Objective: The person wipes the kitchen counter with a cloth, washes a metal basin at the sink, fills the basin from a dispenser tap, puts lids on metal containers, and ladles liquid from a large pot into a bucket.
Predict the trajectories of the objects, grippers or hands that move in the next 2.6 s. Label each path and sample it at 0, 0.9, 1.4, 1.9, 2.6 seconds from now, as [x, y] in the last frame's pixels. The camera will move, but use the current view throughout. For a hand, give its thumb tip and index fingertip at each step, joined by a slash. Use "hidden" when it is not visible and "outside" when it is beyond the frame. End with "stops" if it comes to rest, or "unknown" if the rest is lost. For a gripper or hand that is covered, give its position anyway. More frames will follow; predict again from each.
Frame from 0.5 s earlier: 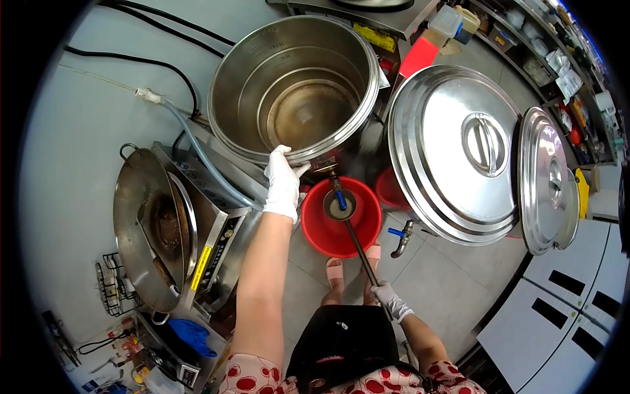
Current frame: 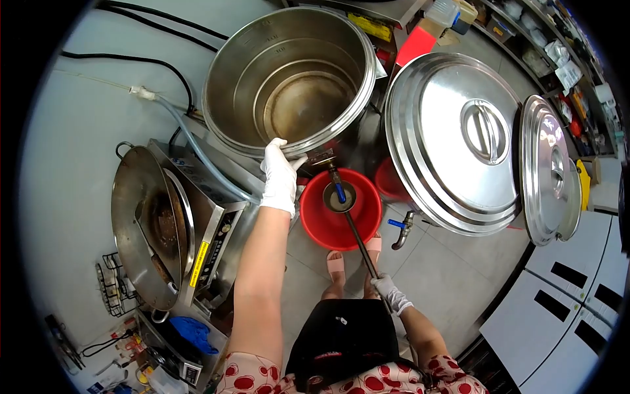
large open steel pot with tap: [289, 87] [300, 93] [301, 92] [298, 90] [295, 85]
left hand: [284, 139]/[284, 142] [288, 146]/[289, 148] [288, 147]/[290, 146] [288, 147]/[288, 149] [286, 151]/[287, 155]

